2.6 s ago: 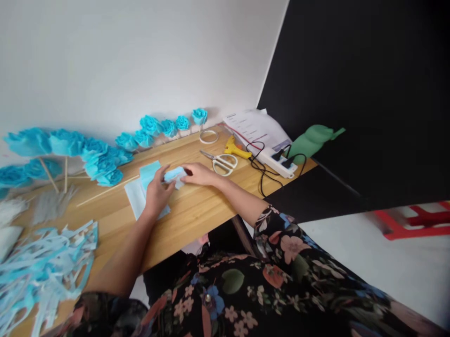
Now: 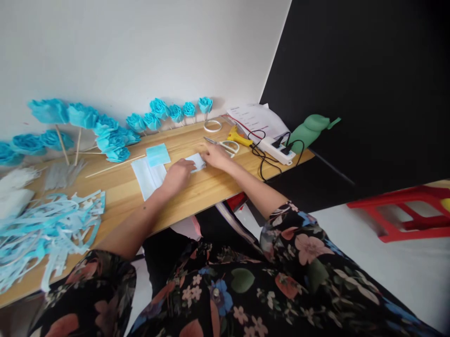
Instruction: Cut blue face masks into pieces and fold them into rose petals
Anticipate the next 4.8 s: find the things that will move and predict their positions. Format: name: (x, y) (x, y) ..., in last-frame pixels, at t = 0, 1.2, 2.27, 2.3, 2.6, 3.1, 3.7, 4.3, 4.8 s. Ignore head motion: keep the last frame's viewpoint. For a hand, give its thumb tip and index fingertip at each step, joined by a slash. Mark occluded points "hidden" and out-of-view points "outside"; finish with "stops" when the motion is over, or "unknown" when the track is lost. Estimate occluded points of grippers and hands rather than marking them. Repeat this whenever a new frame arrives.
pale blue folded mask piece: (196, 162) (187, 166) stops
blue and white mask piece: (157, 154) (159, 151) (164, 140) (163, 140) (160, 147) (159, 149) (153, 152) (164, 148) (168, 147)
left hand: (186, 172)/(196, 171) (162, 157)/(164, 159) (153, 137)/(148, 134) (154, 140)/(146, 135) (147, 143)/(142, 140) (144, 142)/(135, 137) (141, 143)/(135, 138) (167, 148)/(164, 146) (169, 149)/(166, 146)
right hand: (202, 155)/(197, 146) (196, 163)/(191, 164) (170, 128)/(173, 130) (170, 128)/(173, 131) (173, 136)/(177, 143) (173, 142)/(167, 134) (169, 154)/(167, 158) (167, 150)/(162, 146) (168, 148)/(167, 144)

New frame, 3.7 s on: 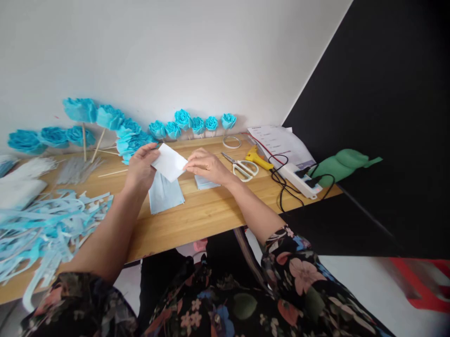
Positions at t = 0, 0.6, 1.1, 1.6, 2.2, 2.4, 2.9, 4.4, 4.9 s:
blue and white mask piece: (169, 162) (181, 160) (185, 159) (183, 163) (188, 157) (186, 154) (183, 154) (189, 158) (188, 158)
left hand: (160, 151)/(154, 145) (185, 161)/(182, 157) (186, 162)/(184, 159) (187, 165)/(186, 164) (184, 160)/(182, 160) (182, 158)/(181, 159) (179, 158)/(177, 160) (184, 161)/(181, 166) (181, 159)/(181, 168)
right hand: (186, 168)/(183, 172) (185, 163)/(180, 158) (186, 161)/(185, 156) (187, 159)/(192, 162) (184, 163)/(183, 160) (187, 160)/(186, 157) (188, 158)/(191, 162) (193, 154)/(193, 156) (194, 152)/(193, 156)

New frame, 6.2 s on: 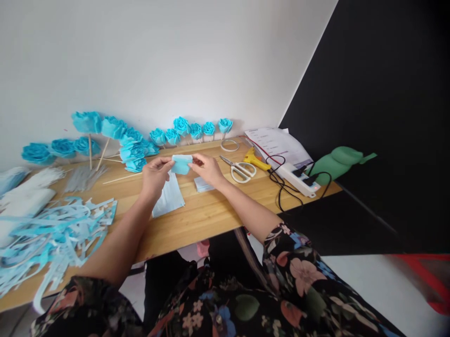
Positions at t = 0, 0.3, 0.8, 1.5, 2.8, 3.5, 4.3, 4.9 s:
left hand: (175, 161)/(172, 162) (175, 160)/(173, 162) (181, 164)/(181, 164) (187, 167)/(183, 170) (184, 167)/(183, 171) (187, 170)/(186, 173) (177, 161)/(173, 164) (181, 164)/(179, 168)
right hand: (188, 164)/(186, 160) (188, 164)/(185, 160) (190, 159)/(188, 161) (184, 166)/(182, 155) (193, 155)/(192, 157) (184, 166)/(183, 166) (187, 166)/(184, 154) (187, 163)/(193, 167)

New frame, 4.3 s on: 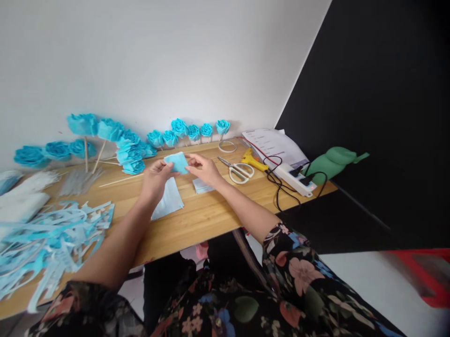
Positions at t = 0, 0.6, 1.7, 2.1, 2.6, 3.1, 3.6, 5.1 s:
blue and white mask piece: (176, 162) (178, 165) (166, 165) (165, 164) (161, 163) (150, 160) (152, 162) (164, 163)
white-handled scissors: (236, 170) (236, 170) (227, 166) (229, 168) (210, 156) (185, 162) (186, 172) (186, 173)
left hand: (173, 164)/(169, 167) (177, 166)/(175, 170) (171, 164)/(166, 162) (170, 163)/(166, 160) (165, 160)/(163, 161) (154, 156)/(151, 156) (156, 159)/(152, 160) (171, 162)/(167, 162)
right hand: (184, 168)/(180, 156) (183, 165)/(189, 169) (221, 166)/(221, 165) (236, 172)/(234, 168) (209, 162)/(207, 154) (195, 161)/(185, 178) (190, 173)/(182, 188) (190, 172)/(180, 184)

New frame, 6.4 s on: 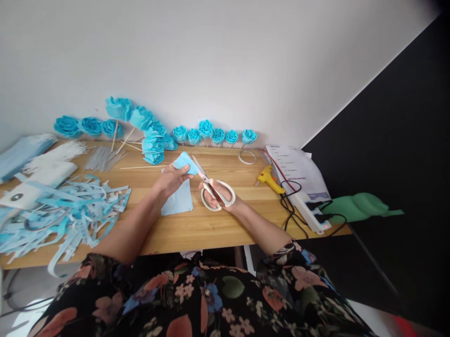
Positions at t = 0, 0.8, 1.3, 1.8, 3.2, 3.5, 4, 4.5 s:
left hand: (193, 166)/(189, 161) (188, 158)/(187, 161) (188, 159)/(186, 163) (193, 166)/(193, 166) (197, 169)/(195, 168) (196, 169)/(195, 168) (195, 168)/(194, 168) (190, 163)/(189, 167)
right hand: (213, 179)/(197, 187) (209, 181)/(198, 189) (211, 181)/(193, 177) (212, 181)/(195, 178) (210, 181)/(198, 168) (211, 182)/(198, 168) (208, 183)/(198, 168) (209, 185)/(196, 171)

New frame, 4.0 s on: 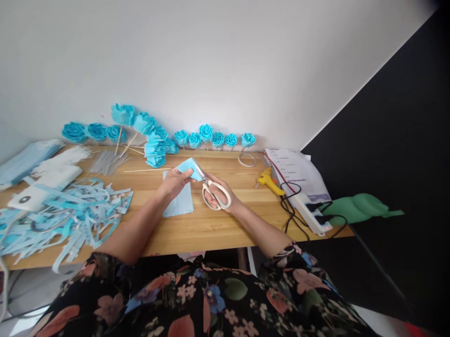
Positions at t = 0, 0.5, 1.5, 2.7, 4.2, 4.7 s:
blue and white mask piece: (190, 169) (186, 171) (185, 169) (189, 172) (196, 175) (202, 176)
white-handled scissors: (212, 188) (210, 189) (211, 189) (216, 187) (257, 193) (257, 193)
left hand: (196, 170)/(194, 170) (190, 165)/(190, 170) (187, 162)/(188, 166) (200, 175)/(197, 178) (202, 174)/(198, 174) (207, 184)/(206, 166)
right hand: (208, 185)/(198, 171) (209, 187)/(196, 173) (209, 186)/(195, 173) (212, 186)/(200, 169) (278, 183)/(268, 177) (205, 178)/(204, 167)

